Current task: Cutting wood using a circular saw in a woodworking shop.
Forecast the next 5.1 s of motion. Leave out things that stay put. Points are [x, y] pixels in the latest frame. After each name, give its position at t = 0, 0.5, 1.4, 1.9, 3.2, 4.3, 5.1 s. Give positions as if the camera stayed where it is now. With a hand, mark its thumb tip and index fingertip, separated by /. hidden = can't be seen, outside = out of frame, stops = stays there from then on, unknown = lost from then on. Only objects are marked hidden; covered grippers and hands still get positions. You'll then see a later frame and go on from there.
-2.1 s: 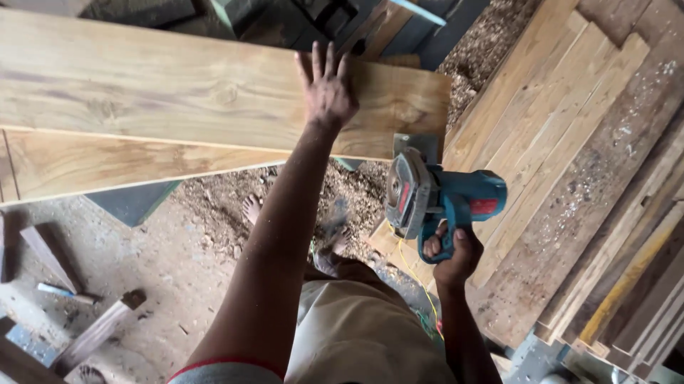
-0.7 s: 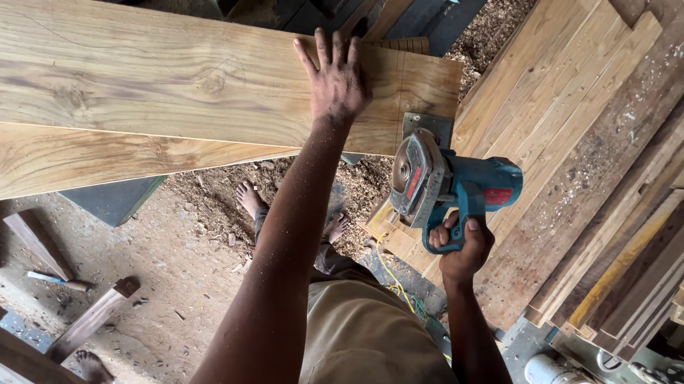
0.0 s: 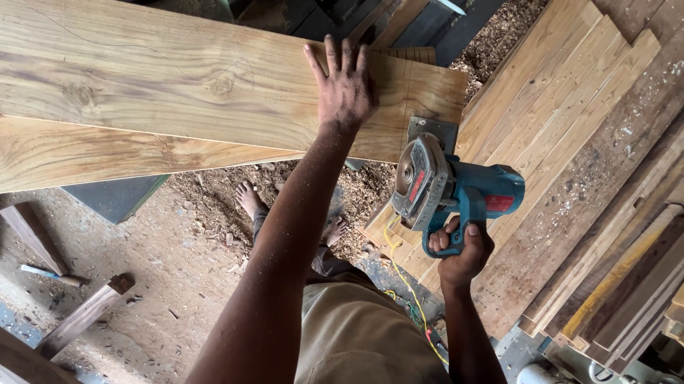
teal circular saw: [452, 191] [451, 187] [451, 169] [453, 157] [456, 121] [460, 87] [464, 55]
right hand: [475, 227]/[454, 227] [474, 222]/[454, 225] [475, 203]/[454, 209] [478, 189]/[457, 197] [485, 151]/[463, 162] [487, 113]/[465, 127] [491, 72]/[466, 86]

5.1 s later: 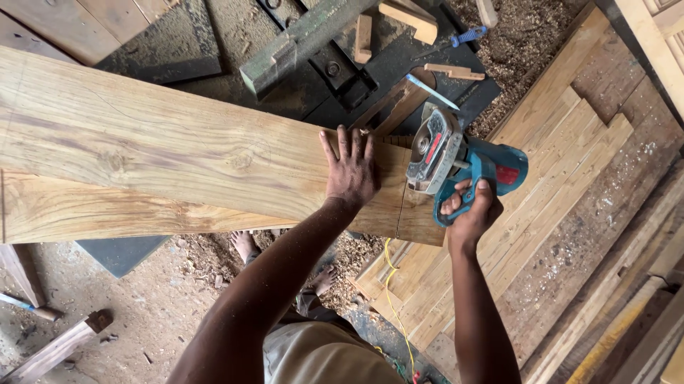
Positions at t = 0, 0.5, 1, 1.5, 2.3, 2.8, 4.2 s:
teal circular saw: [462, 162] [481, 212] [446, 275] [446, 268] [444, 264] [446, 252] [453, 203]
right hand: [485, 181]/[463, 188] [527, 237]/[496, 237] [464, 315]/[446, 308] [463, 308]/[445, 304] [459, 303]/[444, 306] [461, 288]/[446, 293] [471, 231]/[456, 239]

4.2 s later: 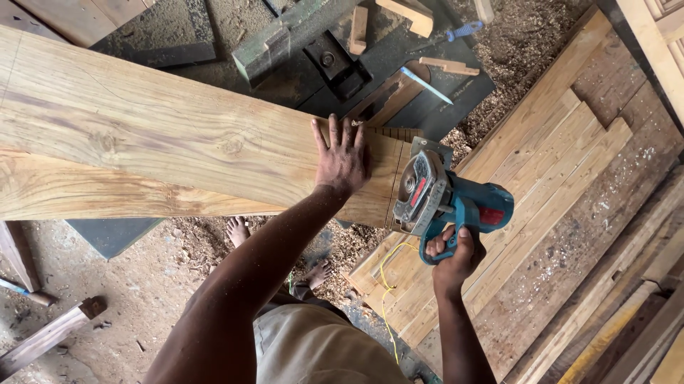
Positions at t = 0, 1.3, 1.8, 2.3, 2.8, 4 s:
teal circular saw: [448, 201] [464, 227] [445, 264] [445, 245] [453, 211] [465, 230]
right hand: [465, 230]/[450, 237] [495, 245]/[468, 242] [459, 300]/[444, 295] [459, 278]/[446, 283] [470, 240]/[456, 247] [502, 249]/[476, 251]

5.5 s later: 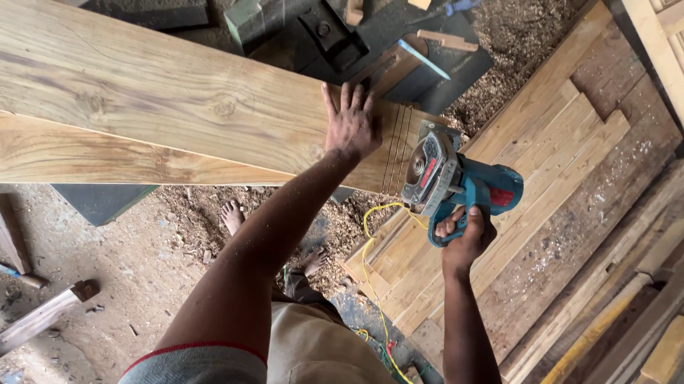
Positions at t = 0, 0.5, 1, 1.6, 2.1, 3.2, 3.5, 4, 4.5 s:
teal circular saw: [457, 183] [464, 142] [486, 98] [444, 244] [447, 225] [465, 142] [480, 97] [450, 236] [448, 224]
left hand: [379, 116]/[368, 87] [380, 114]/[369, 87] [379, 125]/[372, 89] [376, 122]/[368, 91] [377, 120]/[369, 94] [380, 128]/[372, 90] [381, 140]/[371, 90] [385, 131]/[372, 94] [381, 128]/[379, 98]
right hand: [476, 208]/[461, 217] [483, 161]/[467, 172] [509, 119]/[487, 129] [459, 272]/[445, 272] [456, 252]/[446, 258] [480, 156]/[466, 170] [500, 114]/[481, 121] [470, 260]/[452, 259] [460, 251]/[448, 256]

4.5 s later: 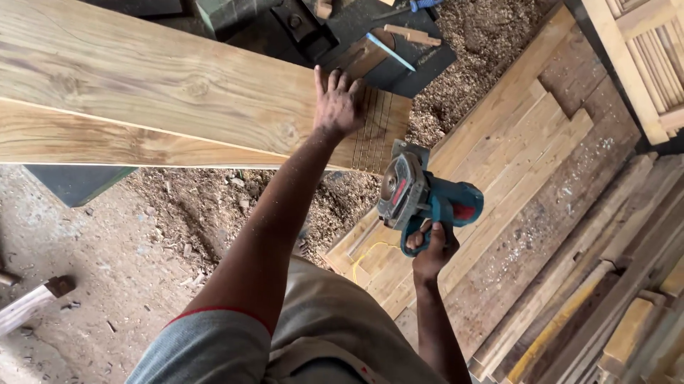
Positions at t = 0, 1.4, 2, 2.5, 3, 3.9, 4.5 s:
teal circular saw: [426, 199] [458, 85] [428, 209] [430, 192] [434, 156] [479, 131] [425, 335]
left hand: [361, 109]/[359, 79] [373, 119]/[360, 68] [367, 99]/[361, 70] [367, 97]/[360, 69] [365, 98]/[358, 68] [372, 109]/[365, 70] [342, 195]/[348, 182]
right hand: [438, 225]/[427, 231] [483, 96]/[461, 101] [447, 235]/[430, 235] [443, 216]/[431, 222] [450, 177]/[438, 187] [507, 143]/[492, 145] [472, 293]/[470, 300]

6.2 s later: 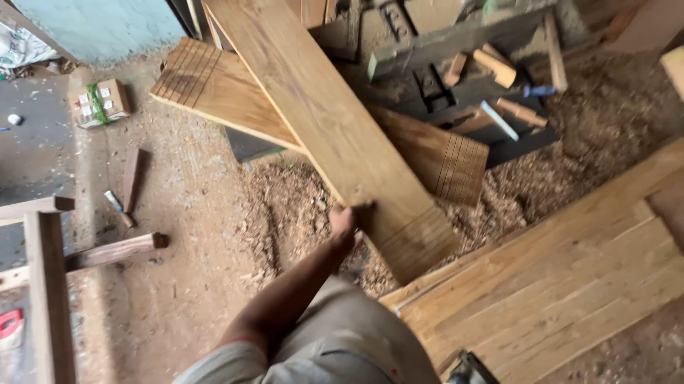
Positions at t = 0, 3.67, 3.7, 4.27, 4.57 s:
teal circular saw: hidden [422, 334] [423, 339] [420, 354] [423, 356]
wide pale wooden plank with knots: [312, 107] [323, 165] [323, 169] [331, 136] [335, 126]
left hand: [364, 204]/[359, 199] [147, 170]/[162, 140] [145, 163]/[163, 136] [134, 63]/[159, 54] [245, 139]/[265, 94]

